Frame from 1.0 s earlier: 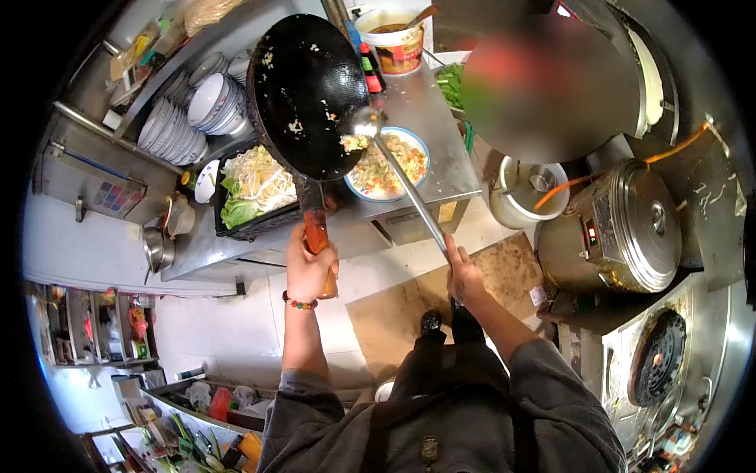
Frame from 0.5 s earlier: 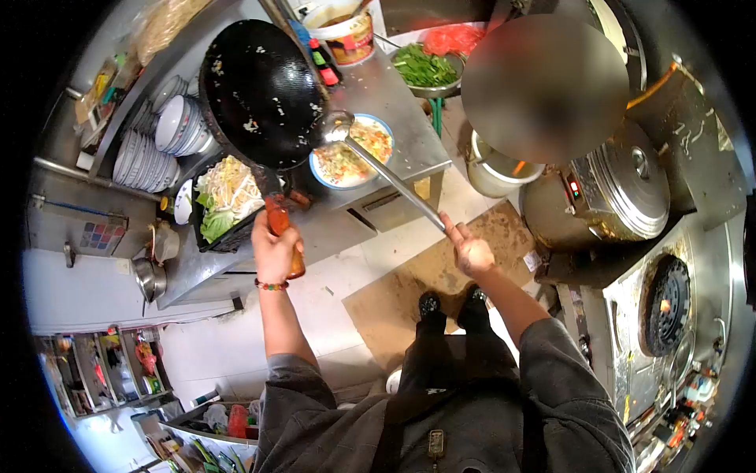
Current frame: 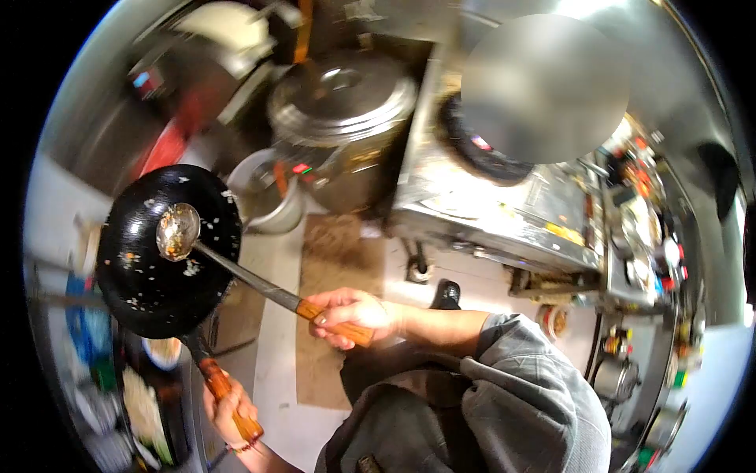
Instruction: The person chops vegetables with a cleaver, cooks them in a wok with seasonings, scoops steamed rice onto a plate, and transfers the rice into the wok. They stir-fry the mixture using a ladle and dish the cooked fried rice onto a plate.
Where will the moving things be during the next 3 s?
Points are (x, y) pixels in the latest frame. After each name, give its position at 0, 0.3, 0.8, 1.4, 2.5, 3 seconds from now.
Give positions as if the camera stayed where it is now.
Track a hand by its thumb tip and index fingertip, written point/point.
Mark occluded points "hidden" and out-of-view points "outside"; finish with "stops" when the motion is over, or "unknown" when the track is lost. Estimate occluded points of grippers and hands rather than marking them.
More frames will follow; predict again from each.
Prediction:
black wok with wooden handle: (168, 253) (402, 135) (480, 138) (477, 139) (479, 133) (490, 126)
long steel ladle with wooden handle: (242, 273) (481, 166) (539, 151) (524, 149) stops
deep metal water scoop: hidden (594, 135) (576, 132) (594, 127) (569, 111) (573, 129)
left hand: (231, 393)/(221, 370) (452, 244)/(454, 226) (524, 171)/(529, 176) (519, 184)/(509, 174) (505, 203)/(494, 193) (377, 323)/(375, 327)
right hand: (323, 320)/(301, 310) (538, 190)/(529, 188) (592, 166)/(594, 161) (608, 172)/(610, 176) (595, 183)/(599, 174) (584, 172)/(588, 175)

